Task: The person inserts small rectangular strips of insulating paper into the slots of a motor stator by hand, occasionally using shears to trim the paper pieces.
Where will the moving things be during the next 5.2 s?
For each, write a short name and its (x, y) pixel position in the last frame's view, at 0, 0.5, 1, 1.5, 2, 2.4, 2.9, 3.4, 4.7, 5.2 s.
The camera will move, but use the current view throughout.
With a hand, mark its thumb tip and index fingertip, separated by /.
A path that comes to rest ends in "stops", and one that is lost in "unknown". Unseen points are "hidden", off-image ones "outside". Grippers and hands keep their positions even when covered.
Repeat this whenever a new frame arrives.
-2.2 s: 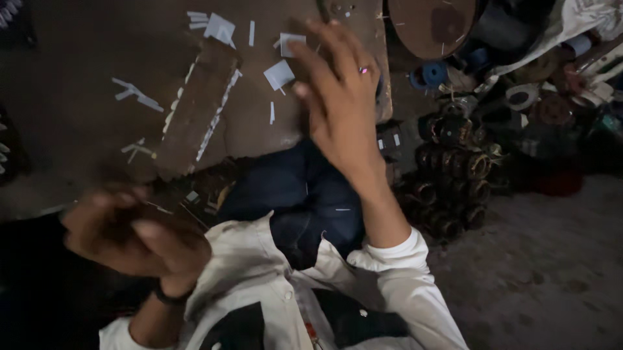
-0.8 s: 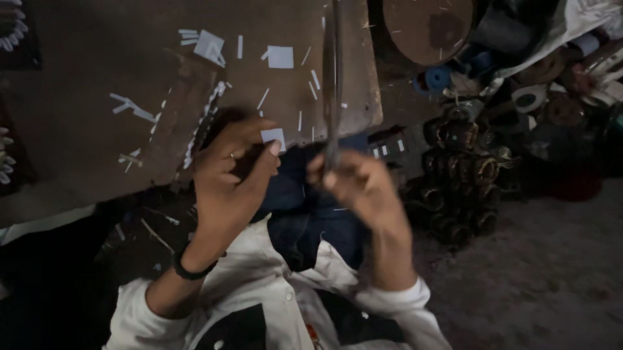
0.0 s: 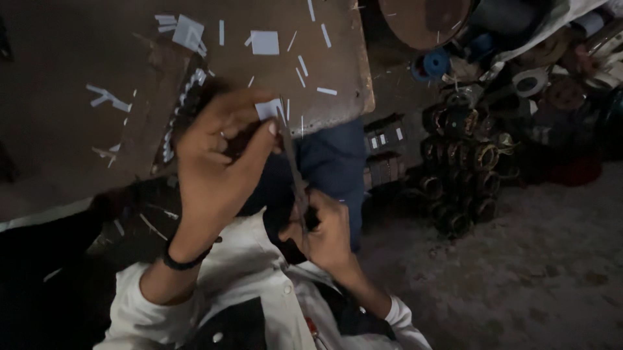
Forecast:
large metal shears: (296, 180) (294, 179) (317, 151) (298, 47) stops
stator with white paper-lined slots: (164, 105) (164, 105) (164, 105) (164, 105) (164, 105) (164, 105) (164, 105) (164, 105) (162, 97) (171, 81)
small white paper piece: (270, 110) (266, 112) (266, 127) (270, 142) (289, 164) (288, 177) (272, 188) (253, 184) (214, 100) (204, 83)
small white paper piece: (265, 42) (265, 42) (265, 42) (265, 42) (265, 42) (265, 42) (265, 42) (265, 42) (265, 42) (253, 81)
left hand: (273, 126)/(268, 96) (271, 129)/(266, 99) (265, 124)/(257, 113) (258, 147)/(256, 139) (280, 175)/(271, 165) (282, 184)/(279, 174) (265, 191)/(271, 189) (238, 191)/(244, 188) (130, 146)/(157, 77) (147, 129)/(150, 122)
right hand: (284, 223)/(301, 218) (281, 223)/(300, 220) (305, 195)/(313, 188) (292, 130)/(303, 113) (296, 154)/(300, 151) (311, 176)/(299, 169) (294, 180)/(274, 176) (274, 170)/(261, 170) (221, 109)/(226, 90) (219, 71)/(243, 40)

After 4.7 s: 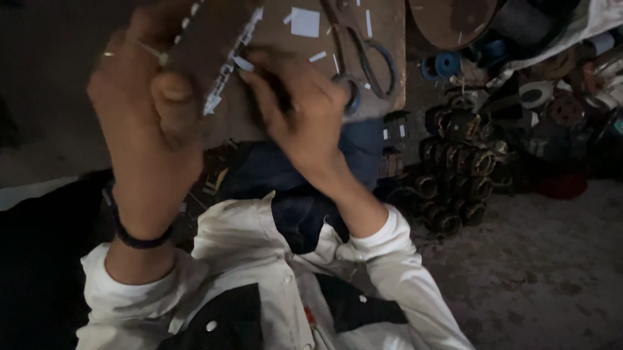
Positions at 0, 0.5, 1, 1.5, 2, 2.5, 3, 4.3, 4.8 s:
large metal shears: (341, 19) (341, 19) (341, 19) (341, 19) (341, 19) (335, 4) (338, 122) (310, 152) (329, 134)
stator with white paper-lined slots: (207, 47) (209, 33) (186, 44) (176, 51) stops
small white paper piece: (242, 64) (239, 42) hidden hidden hidden hidden hidden hidden hidden
small white paper piece: (305, 22) (287, 56) (273, 82) (267, 97) (275, 87) (284, 74) (290, 53) (304, 77) (287, 87)
left hand: (169, 97)/(193, 27) (179, 84)/(174, 79) (155, 93)/(151, 28) (227, 189)/(210, 179) (278, 136)/(279, 112) (280, 85)/(278, 59) (291, 70)/(293, 41) (304, 94)/(308, 63) (293, 96)/(285, 66)
right hand: (248, 75)/(258, 55) (251, 33)/(284, 0) (273, 128)/(286, 82) (275, 125)/(277, 109) (297, 124)/(292, 119) (347, 85)/(364, 66) (297, 186)/(301, 177) (287, 202)/(295, 202) (305, 184)/(314, 174)

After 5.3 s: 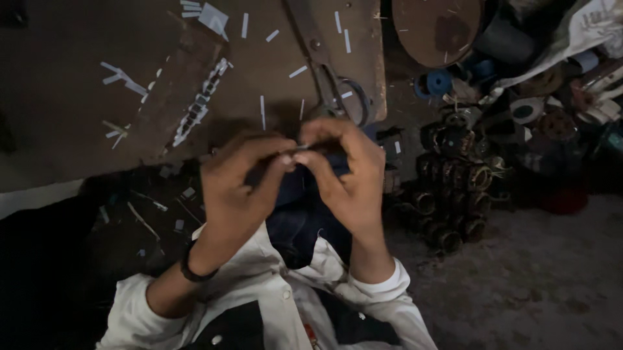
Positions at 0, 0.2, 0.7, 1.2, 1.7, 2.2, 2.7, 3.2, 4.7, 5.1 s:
stator with white paper-lined slots: (178, 89) (178, 89) (178, 89) (178, 89) (169, 85) (178, 69) (185, 67) (186, 72) (159, 138) (163, 135)
small white paper piece: (298, 150) (300, 161) (291, 174) (271, 191) (267, 164) (214, 100) (212, 95) (207, 96) hidden hidden
small white paper piece: (213, 18) (213, 18) (213, 18) (213, 18) (213, 18) (213, 18) (213, 18) (213, 18) (410, 176) hidden
left hand: (285, 154)/(284, 141) (293, 162)/(294, 151) (282, 180)/(281, 169) (268, 191)/(271, 189) (120, 148)/(135, 112) (157, 99)/(150, 127) (168, 115)/(167, 100) (163, 112)/(171, 75) (115, 206)/(144, 121) (54, 238)/(63, 142)
right hand: (300, 145)/(311, 127) (307, 153)/(315, 145) (307, 168)/(301, 171) (294, 185)/(280, 179) (281, 157)/(281, 153) (229, 105)/(233, 96) (222, 103)/(229, 86) (231, 104)/(246, 89) (404, 170)/(375, 149) (254, 177)/(249, 143)

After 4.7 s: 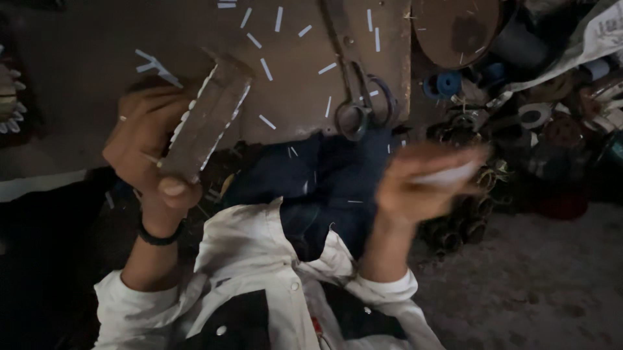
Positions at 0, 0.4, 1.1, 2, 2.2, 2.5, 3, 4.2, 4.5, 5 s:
large metal shears: (349, 45) (349, 45) (349, 45) (349, 45) (349, 45) (349, 45) (349, 45) (328, 39) (271, 28) (271, 28)
stator with white paper-lined slots: (207, 119) (211, 117) (138, 93) (10, 85) outside (4, 77) outside stops
left hand: (172, 179)/(191, 101) (108, 207)/(115, 115) (41, 144)/outside (53, 131)/outside (39, 140)/outside (7, 145)/outside outside (179, 79)/(149, 54) (193, 91)/(172, 73) (181, 94)/(167, 85)
right hand: (437, 171)/(410, 147) (287, 166)/(283, 133) (147, 140)/(154, 120) (40, 123)/(36, 76) (29, 140)/(24, 78) (24, 122)/(27, 60) (85, 123)/(91, 75) (322, 70)/(326, 58) (199, 52)/outside (172, 21)/outside

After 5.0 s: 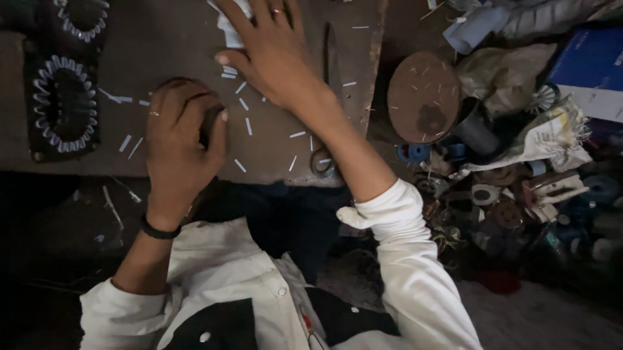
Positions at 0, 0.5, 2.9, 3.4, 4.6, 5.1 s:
bare metal stator: hidden hidden hidden (172, 88) (174, 120) (174, 120)
pile of white paper pieces: (234, 21) (252, 43) (261, 57) (259, 63) (268, 97) (268, 97)
right hand: (221, 58)/outside (237, 84)/(230, 31) (259, 83)/(249, 57) (258, 89)/(244, 61) (298, 92)/(303, 75) (285, 73)/(295, 68)

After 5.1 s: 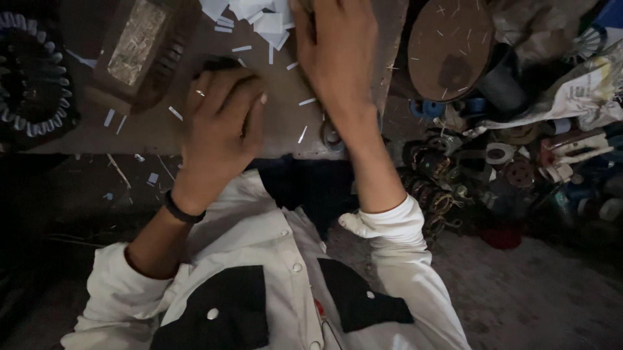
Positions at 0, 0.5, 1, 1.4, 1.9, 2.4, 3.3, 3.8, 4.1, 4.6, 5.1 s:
large metal shears: (337, 112) (337, 112) (352, 89) (363, 73) (369, 128) (302, 154) (317, 150) (306, 157) (299, 157) (299, 152) (365, 104)
small white paper piece: hidden hidden hidden (296, 99) (293, 90) (285, 65) (292, 94) (290, 67) (282, 56) (291, 74) (299, 72)
left hand: (258, 98)/(261, 85) (263, 93)/(264, 84) (268, 90)/(281, 74) (290, 97)/(298, 88) (288, 89)/(295, 74) (283, 74)/(287, 61) (287, 74)/(285, 64) (279, 67)/(288, 55) (281, 64)/(286, 51) (295, 81)/(303, 60) (288, 77)/(289, 57)
right hand: (295, 3)/outside (308, 7)/(321, 18) (315, 62)/(321, 61) (352, 133)/(375, 113) (317, 204)/(319, 186) (305, 225)/(294, 218) (296, 213)/(301, 210) (290, 220)/(292, 208) (287, 220)/(290, 210) (285, 208)/(291, 207) (344, 160)/(354, 151)

